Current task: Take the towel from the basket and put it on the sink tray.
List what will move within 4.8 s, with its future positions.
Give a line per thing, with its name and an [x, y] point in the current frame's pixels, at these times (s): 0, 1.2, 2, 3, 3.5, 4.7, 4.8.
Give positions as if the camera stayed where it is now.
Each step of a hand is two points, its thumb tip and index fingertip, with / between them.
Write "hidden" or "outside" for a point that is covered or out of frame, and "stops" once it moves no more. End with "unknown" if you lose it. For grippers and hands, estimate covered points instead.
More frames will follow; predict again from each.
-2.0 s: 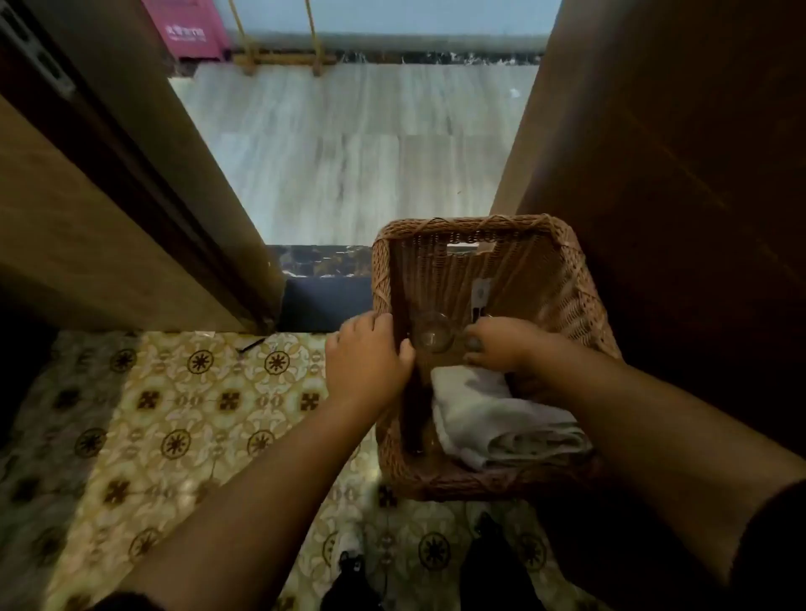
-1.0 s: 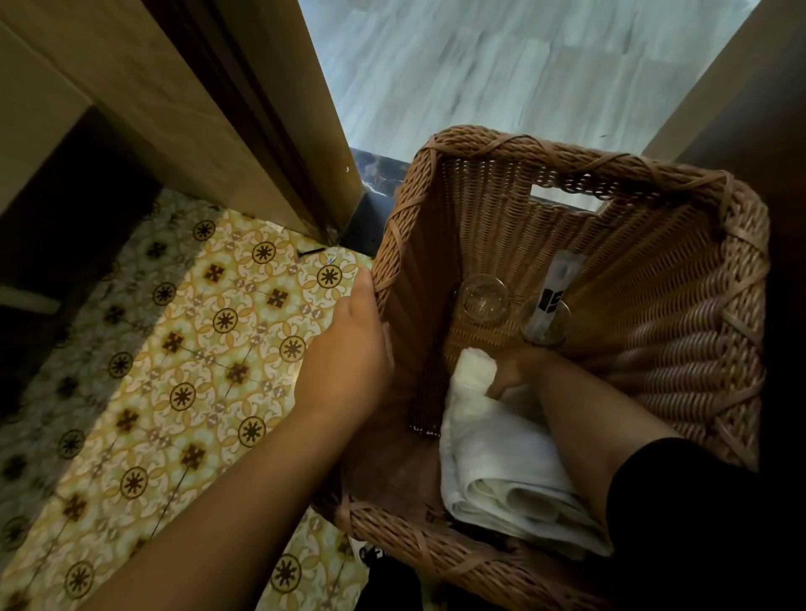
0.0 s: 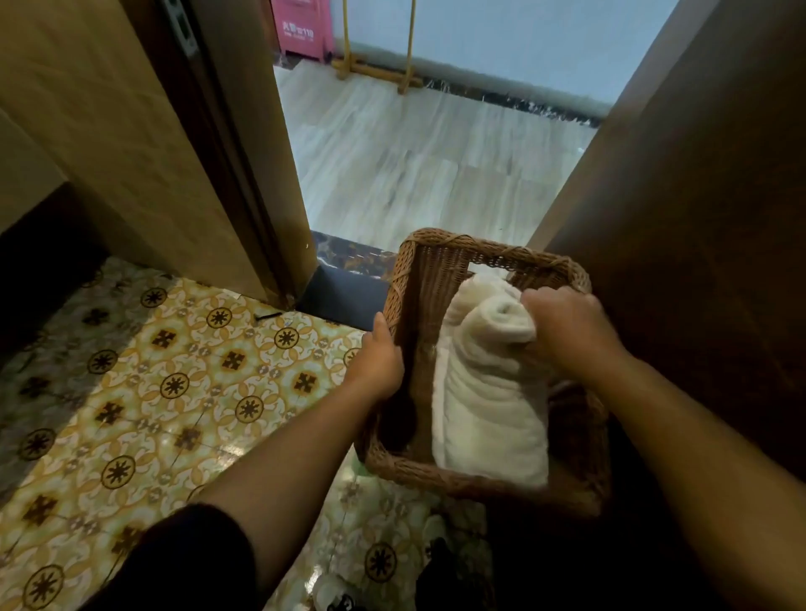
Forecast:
white folded towel: [491, 384] outside outside outside outside outside outside
left hand: [397, 347]/[374, 310] outside outside outside outside outside outside
right hand: [511, 344]/[525, 321] outside outside outside outside outside outside

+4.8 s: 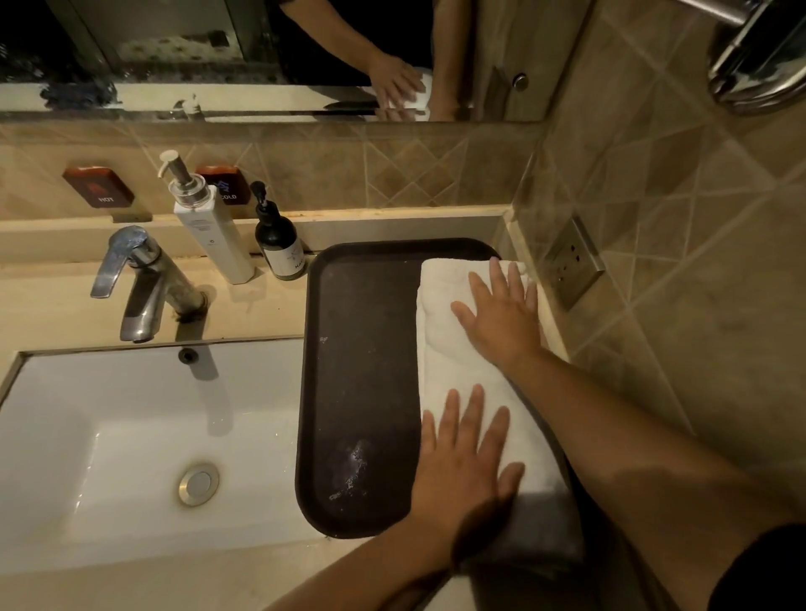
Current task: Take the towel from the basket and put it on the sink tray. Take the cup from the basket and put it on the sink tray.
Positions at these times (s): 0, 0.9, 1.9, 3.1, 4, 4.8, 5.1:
white folded towel: [494, 397] [484, 420] stops
left hand: [516, 459]/[501, 399] [412, 360]/[399, 381] outside/[382, 608] unknown
right hand: [453, 302]/[473, 269] [472, 284]/[492, 305] outside unknown

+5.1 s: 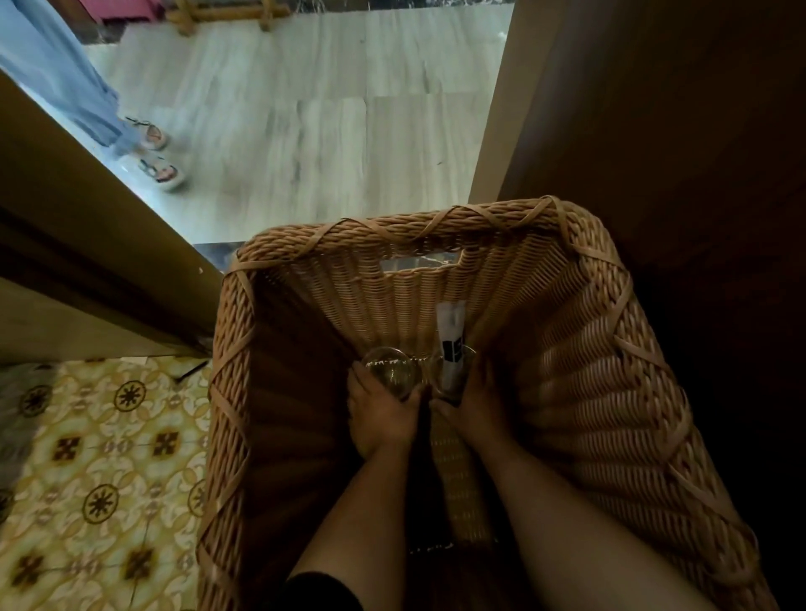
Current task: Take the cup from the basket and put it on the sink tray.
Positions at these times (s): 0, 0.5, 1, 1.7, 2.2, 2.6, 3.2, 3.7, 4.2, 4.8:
clear plastic cup: [392, 373] [387, 370] [373, 380] outside outside outside outside outside outside outside
clear plastic cup: [453, 370] [452, 367] [495, 393] outside outside outside outside outside outside outside
toothbrush in white wrapper: [451, 346] [453, 341] [490, 338] outside outside outside outside outside outside outside
left hand: [421, 385]/[352, 362] [411, 382]/[350, 361] [418, 410]/[316, 343] outside unknown
right hand: [428, 402]/[478, 348] [427, 379]/[479, 341] [462, 433]/[539, 343] outside outside outside outside outside outside outside

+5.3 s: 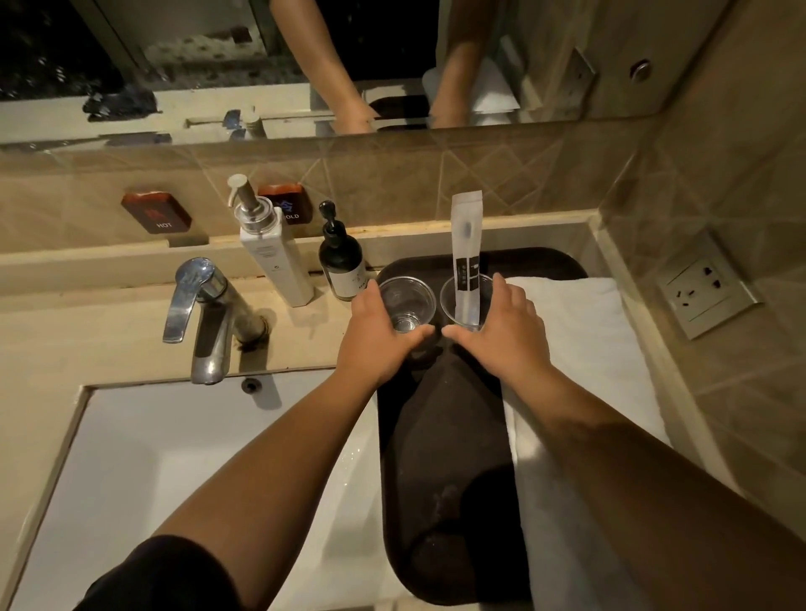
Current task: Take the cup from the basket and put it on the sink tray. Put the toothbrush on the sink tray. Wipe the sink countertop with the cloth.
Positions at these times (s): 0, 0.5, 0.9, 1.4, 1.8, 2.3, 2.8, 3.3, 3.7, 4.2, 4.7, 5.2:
toothbrush in white wrapper: [467, 261] [468, 266] [468, 266] [509, 207] [451, 427] [448, 469] [449, 459] [443, 464] [429, 512] [429, 512] [429, 512] hidden
left hand: [432, 324]/[376, 275] [429, 326]/[378, 281] [419, 323]/[363, 275] [412, 317]/[373, 275] [445, 456]/[449, 477] [443, 483]/[435, 473] [434, 494]/[431, 450] [430, 525]/[421, 487] [162, 540]/[146, 494] outside outside outside
right hand: [440, 324]/[495, 273] [463, 266]/[506, 232] [460, 247]/[461, 250] [496, 188]/[495, 184] [436, 382]/[438, 392] [463, 432]/[464, 439] [457, 421]/[460, 423] [451, 435]/[452, 423] [263, 509]/[297, 490] outside outside outside

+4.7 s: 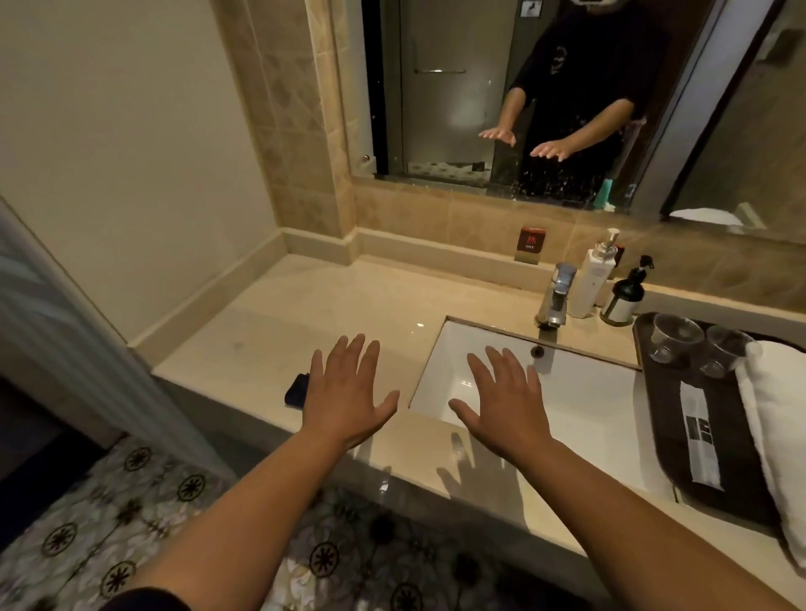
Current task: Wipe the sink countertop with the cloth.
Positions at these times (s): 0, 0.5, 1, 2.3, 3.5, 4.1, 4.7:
dark cloth: [298, 392] [298, 392] [302, 387] [316, 305] [388, 266] [326, 374] [304, 417]
left hand: [395, 388]/[371, 340] [300, 365]/[276, 327] [244, 335]/[224, 320] [233, 354]/[214, 351] stops
right hand: [450, 397]/[470, 352] [357, 374]/[376, 336] [294, 410]/[307, 378] [314, 316]/[313, 306] [389, 270]/[389, 271] [317, 389]/[310, 376] [320, 401]/[305, 409]

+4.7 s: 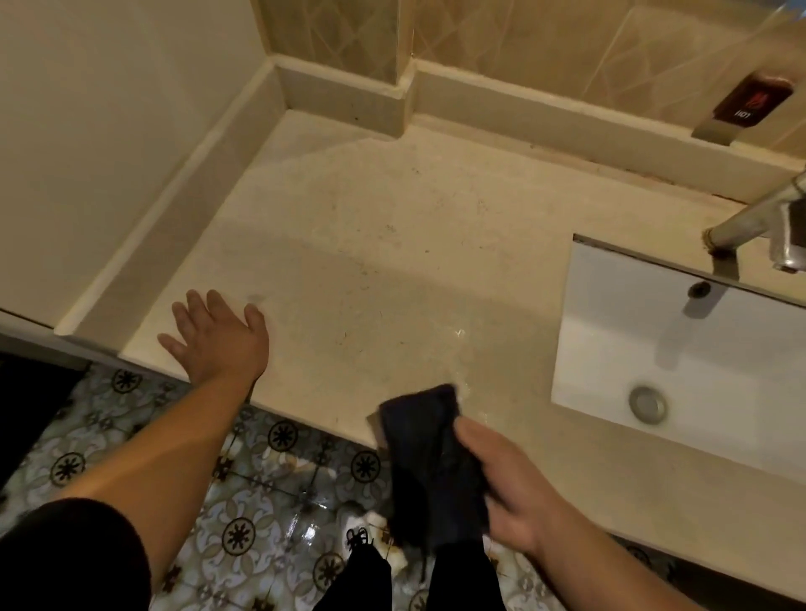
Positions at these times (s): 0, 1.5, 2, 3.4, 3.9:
dark cloth: [432, 466] [452, 484] [424, 493] [466, 347] [455, 350]
left hand: [246, 310]/[206, 298] [246, 311]/[205, 297] [246, 311]/[208, 297] [418, 358]/[428, 347] [441, 386]/[436, 325]
right hand: [449, 431]/[416, 434] [433, 503]/[422, 467] [432, 438]/[387, 445] [484, 388]/[489, 372] [458, 387]/[473, 333]

